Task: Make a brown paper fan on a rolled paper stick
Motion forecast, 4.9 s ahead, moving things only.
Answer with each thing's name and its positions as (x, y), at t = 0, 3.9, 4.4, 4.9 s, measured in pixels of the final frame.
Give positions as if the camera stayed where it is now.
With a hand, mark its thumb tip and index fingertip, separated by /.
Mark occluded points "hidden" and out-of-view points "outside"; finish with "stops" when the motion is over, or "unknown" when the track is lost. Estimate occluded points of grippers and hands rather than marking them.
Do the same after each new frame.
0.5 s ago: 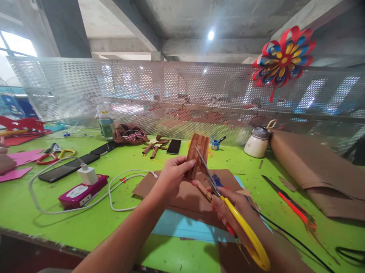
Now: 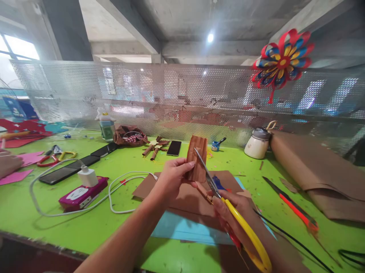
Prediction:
pleated brown paper fan piece with yellow string: (197, 161) (197, 175) (198, 176) (199, 180)
left hand: (198, 164)/(200, 166) (196, 164)/(192, 172) (197, 166)/(192, 173) (200, 172)/(197, 175)

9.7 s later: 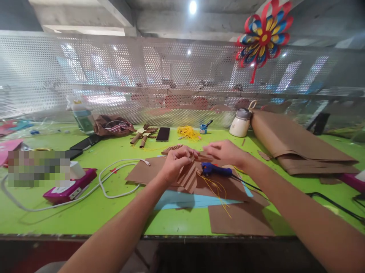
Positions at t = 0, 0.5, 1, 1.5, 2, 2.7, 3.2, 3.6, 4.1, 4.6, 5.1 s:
pleated brown paper fan piece with yellow string: (189, 174) (195, 168) (198, 174) (199, 173) (206, 167) (205, 162) (203, 159) (203, 160) (203, 161) (203, 160) (201, 163)
left hand: (193, 161)/(191, 164) (192, 155)/(187, 155) (208, 164)/(209, 166) (210, 168)/(207, 169) (206, 166)/(205, 170) (204, 167)/(204, 173) (199, 169)/(203, 173) (198, 169)/(202, 173) (200, 169)/(206, 173) (205, 169)/(207, 172) (202, 166)/(204, 170)
right hand: (205, 149)/(205, 156) (207, 164)/(207, 164) (208, 171)/(207, 174) (211, 171)/(208, 169) (211, 159)/(208, 150) (207, 162)/(206, 151) (206, 161)/(207, 164) (206, 163)/(210, 171) (205, 167)/(207, 172) stops

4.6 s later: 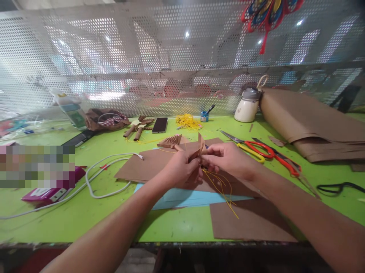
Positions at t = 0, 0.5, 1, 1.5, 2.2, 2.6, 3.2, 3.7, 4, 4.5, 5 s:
left hand: (203, 162)/(206, 166) (200, 158)/(202, 163) (198, 160)/(205, 165) (202, 162)/(207, 166) (197, 164)/(202, 168) (207, 160)/(210, 167) (213, 158)/(207, 166) (209, 162)/(206, 170) (204, 163)/(204, 177) (203, 162)/(202, 172) (202, 156)/(202, 167)
right hand: (204, 159)/(203, 163) (201, 160)/(203, 164) (200, 159)/(204, 164) (201, 161)/(206, 162) (204, 158)/(206, 165) (201, 156)/(208, 157) (203, 153)/(209, 155) (212, 148)/(208, 143) (218, 153)/(210, 134) (227, 131)/(227, 125) (212, 142)/(210, 147)

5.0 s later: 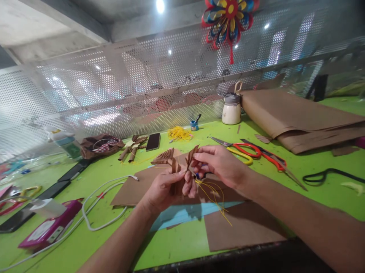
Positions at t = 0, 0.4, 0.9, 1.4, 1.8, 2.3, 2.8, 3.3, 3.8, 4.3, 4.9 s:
pleated brown paper fan piece with yellow string: (186, 165) (186, 167) (182, 166) (185, 170) (189, 172) (184, 170) (184, 173) (178, 174) (179, 176) (180, 174) (187, 162)
left hand: (187, 172)/(188, 183) (191, 170)/(191, 179) (190, 166)/(191, 177) (195, 170)/(196, 180) (198, 173)/(197, 185) (195, 171)/(195, 181) (196, 172)/(199, 178) (171, 157)/(184, 157) (172, 156)/(188, 159) (175, 158)/(191, 160) (188, 166)/(190, 178)
right hand: (193, 158)/(193, 162) (193, 156)/(195, 162) (195, 148)/(191, 161) (189, 160)/(197, 164) (215, 128)/(223, 133) (191, 160)/(198, 163) (190, 156)/(188, 163) (183, 176)/(185, 177) (182, 175)/(187, 182) (177, 180)/(185, 183) (187, 167)/(189, 171)

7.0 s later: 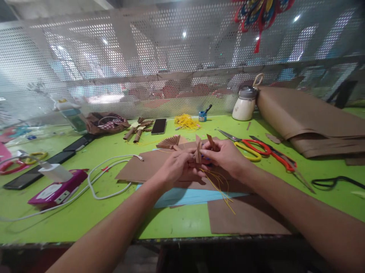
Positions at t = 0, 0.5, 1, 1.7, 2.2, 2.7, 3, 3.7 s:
left hand: (199, 155)/(209, 154) (200, 156)/(207, 160) (201, 156)/(204, 160) (203, 157)/(206, 159) (208, 160)/(209, 160) (203, 157)/(210, 158) (202, 162)/(211, 156) (202, 163)/(210, 163)
right hand: (200, 151)/(202, 156) (197, 155)/(201, 159) (199, 157)/(199, 159) (197, 153)/(199, 159) (200, 152)/(202, 158) (200, 155)/(203, 159) (202, 159)/(204, 164) (204, 158)/(208, 162)

